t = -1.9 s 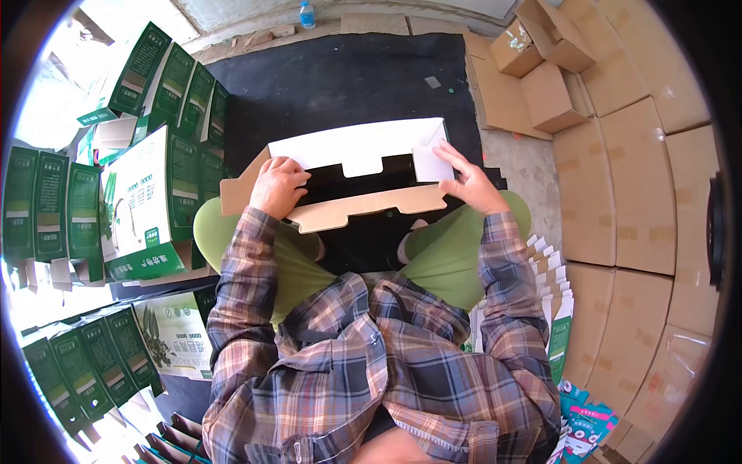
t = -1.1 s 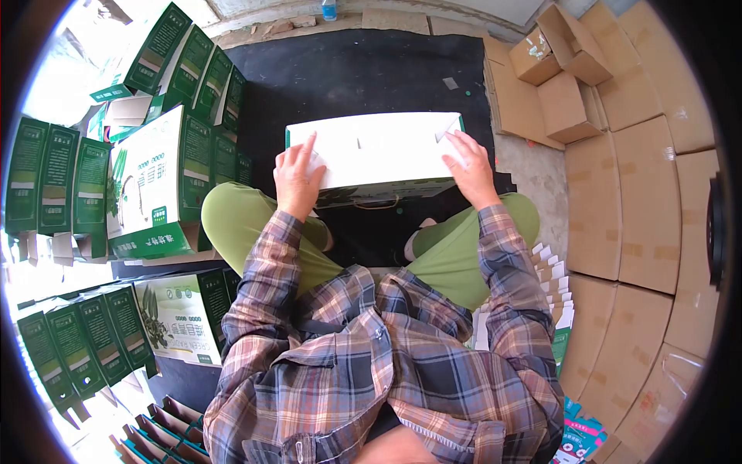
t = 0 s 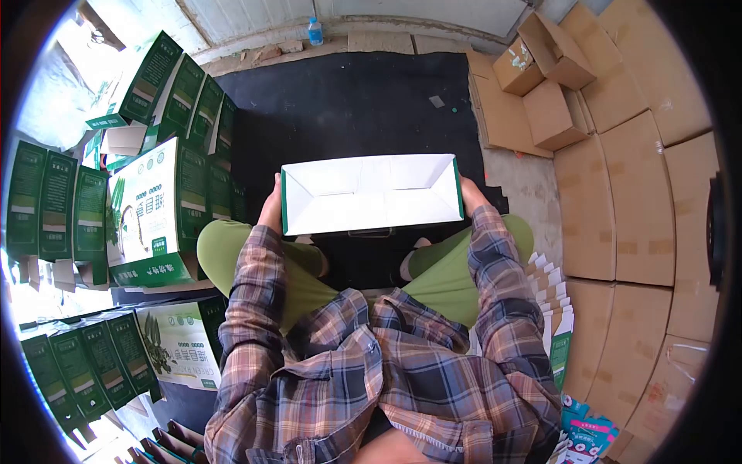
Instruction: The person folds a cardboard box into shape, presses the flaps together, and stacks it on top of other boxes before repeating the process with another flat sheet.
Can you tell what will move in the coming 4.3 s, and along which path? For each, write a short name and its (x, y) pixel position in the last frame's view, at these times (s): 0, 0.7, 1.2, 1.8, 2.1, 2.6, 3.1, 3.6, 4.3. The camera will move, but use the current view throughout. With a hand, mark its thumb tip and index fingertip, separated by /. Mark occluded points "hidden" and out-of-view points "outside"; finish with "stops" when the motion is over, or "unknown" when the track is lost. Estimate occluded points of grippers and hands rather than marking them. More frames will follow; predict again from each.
green and white radish gift box: (371, 194) (366, 164) (366, 171) (369, 169) (374, 169) (367, 169) (366, 170) (367, 169) (373, 200)
left hand: (278, 171)/(295, 178) (275, 178)/(289, 179) (278, 170)/(285, 168) (339, 169)/(336, 163) (317, 132)/(312, 113) (297, 155)/(301, 155) (308, 168)/(302, 155) (334, 199)/(334, 162) (341, 206)/(339, 174)
right hand: (452, 159)/(438, 171) (447, 174)/(442, 170) (453, 163)/(444, 171) (448, 170)/(442, 167) (449, 175)/(443, 158) (434, 158)/(431, 153) (428, 157)/(429, 151) (414, 196)/(411, 161) (412, 196)/(412, 156)

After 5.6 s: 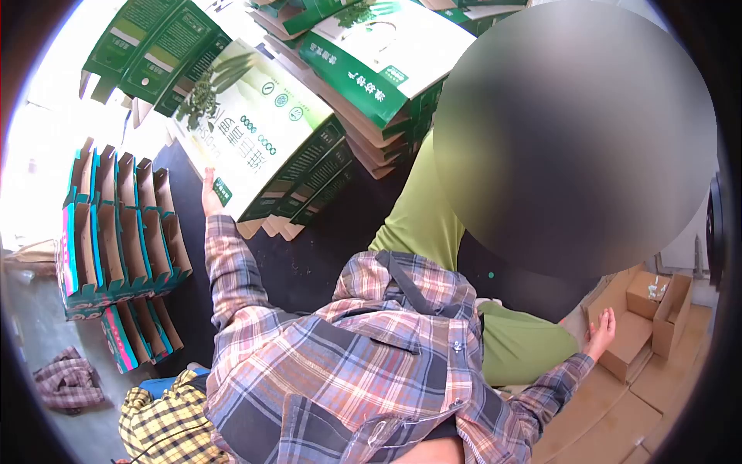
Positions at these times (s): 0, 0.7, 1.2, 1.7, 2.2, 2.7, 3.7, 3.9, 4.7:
green and white radish gift box: hidden hidden hidden hidden hidden (450, 450) (439, 452) (457, 462) (629, 287)
left hand: (208, 166)/(220, 157) (212, 157)/(213, 159) (370, 179)/(374, 156) (349, 166)/(350, 152) (359, 195)/(366, 175) (389, 150)/(392, 143) (515, 237)/(521, 236) (518, 237)/(524, 236) (536, 149)/(536, 133)
right hand: (606, 310)/(609, 306) (584, 354)/(587, 351) (565, 370)/(567, 368) (556, 379)/(556, 376) (520, 377)/(524, 374) (468, 392)/(467, 390) (444, 432)/(450, 426) (475, 453)/(480, 446) (599, 370)/(599, 353)

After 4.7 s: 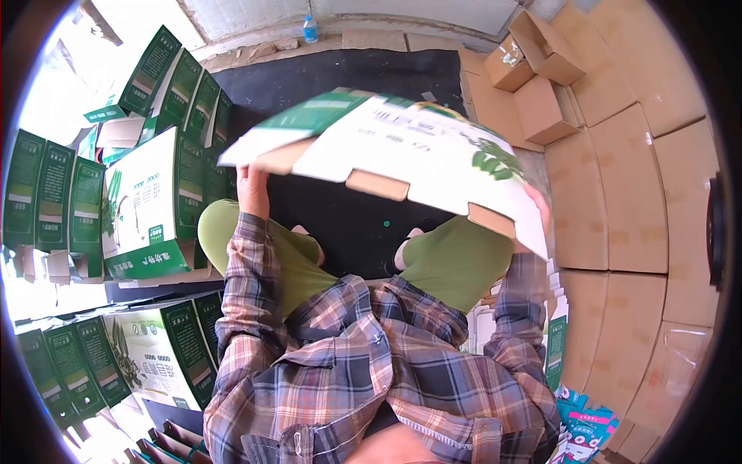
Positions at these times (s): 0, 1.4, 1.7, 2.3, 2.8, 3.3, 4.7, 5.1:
green and white radish gift box: (388, 157) (378, 179) (375, 177) (359, 160) (358, 162) (368, 170) (353, 168) (355, 172)
left hand: (254, 153)/(248, 139) (301, 195)/(300, 177) (301, 197)/(300, 178) (251, 159)/(251, 157) (250, 161)/(229, 137) (301, 164)/(308, 147) (316, 183)/(316, 161) (328, 196)/(320, 174)
right hand: (528, 185)/(510, 174) (448, 144)/(489, 129) (453, 144)/(486, 127) (457, 161)/(464, 133) (456, 165)/(463, 140) (457, 168)/(466, 143) (402, 185)/(405, 154) (403, 192)/(404, 168)

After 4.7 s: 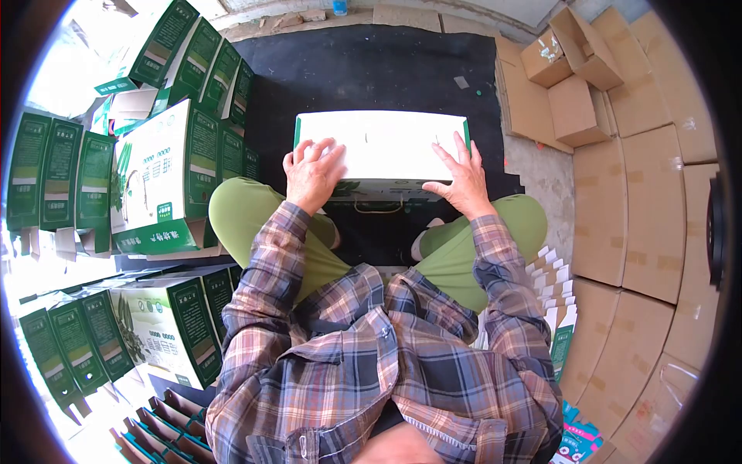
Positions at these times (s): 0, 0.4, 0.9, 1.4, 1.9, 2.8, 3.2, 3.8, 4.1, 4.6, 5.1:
green and white radish gift box: (380, 154) (382, 158) (382, 170) (392, 129) (385, 149) (384, 161) (385, 165) (384, 162) (385, 163) (380, 160) (373, 131)
left hand: (339, 167)/(340, 143) (350, 182)/(344, 157) (289, 135)/(284, 129) (277, 130)/(293, 135) (300, 145)/(309, 146) (324, 161)/(317, 147) (340, 172)/(335, 155) (345, 196)/(350, 153) (351, 196)/(353, 150) (352, 191)/(359, 153) (351, 174)/(335, 135)
right hand: (431, 177)/(437, 144) (431, 185)/(435, 159) (473, 149)/(470, 146) (496, 139)/(479, 137) (463, 164)/(457, 161) (461, 148)/(456, 147) (434, 197)/(435, 158) (433, 193)/(433, 156) (432, 196)/(432, 159) (427, 195)/(426, 156) (496, 151)/(497, 132)

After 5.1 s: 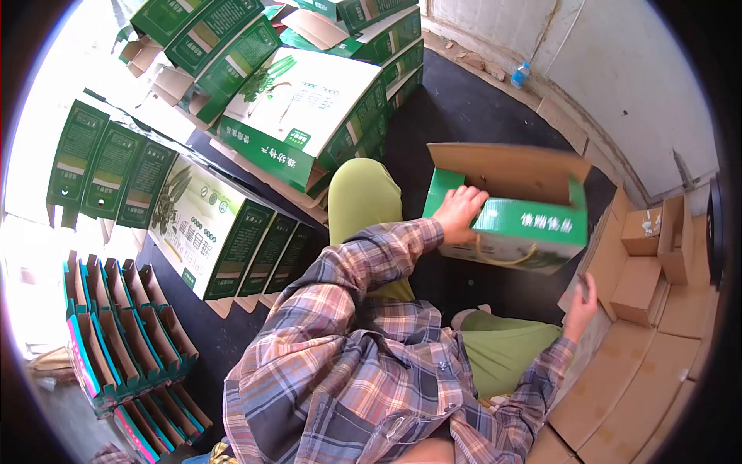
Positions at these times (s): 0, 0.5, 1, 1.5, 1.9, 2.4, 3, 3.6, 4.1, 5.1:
green and white radish gift box: (508, 209) (384, 54) (291, 69) (292, 64) (305, 67) (305, 74) stops
green and white radish gift box: (520, 456) (520, 456) (520, 456) (520, 456) (520, 456) (503, 461) (490, 463) outside (617, 356) (572, 262)
left hand: (474, 230)/(486, 193) (323, 70)/(332, 63) (253, 86)/(262, 79) (247, 90)/(252, 89) (261, 91)/(232, 82) (473, 228)/(488, 219) (453, 248)/(463, 241) (458, 251)/(469, 244) (466, 222)/(474, 212) (452, 178)/(454, 166)
right hand: (576, 284)/(585, 270) (588, 291)/(594, 281) (597, 311)/(601, 302) (569, 353)/(573, 348) (514, 380)/(518, 377) (472, 413)/(472, 411) (448, 430)/(444, 423) (499, 457)/(498, 450) (577, 411)/(580, 398) (575, 265)/(611, 283)

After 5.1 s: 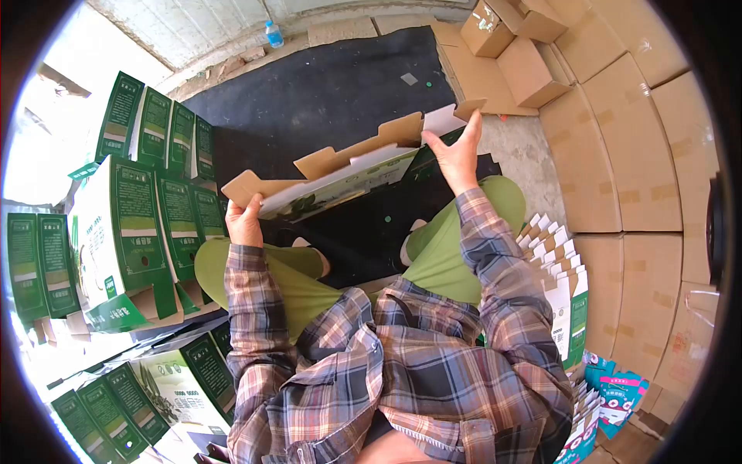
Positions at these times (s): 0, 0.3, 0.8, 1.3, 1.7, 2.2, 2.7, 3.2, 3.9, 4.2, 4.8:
green and white radish gift box: (354, 172) (355, 172) (338, 176) (357, 177) (373, 193) (352, 182) (341, 182) (320, 189) (353, 188) (350, 176) (331, 155)
left hand: (255, 193)/(249, 184) (265, 201)/(260, 190) (228, 192)/(228, 186) (267, 177)/(258, 139) (289, 202)/(296, 192) (248, 212)/(235, 197) (288, 196)/(279, 175) (316, 215)/(305, 188) (245, 175)/(245, 168) (254, 177)/(270, 173) (254, 188)/(264, 181)
right hand: (425, 131)/(479, 106) (426, 137)/(467, 105) (449, 152)/(449, 115) (449, 164)/(451, 128) (452, 166)/(456, 132) (420, 169)/(415, 158) (415, 164)/(411, 150) (401, 198)/(398, 166) (437, 133)/(432, 138) (430, 143)/(423, 158) (431, 145)/(422, 147)

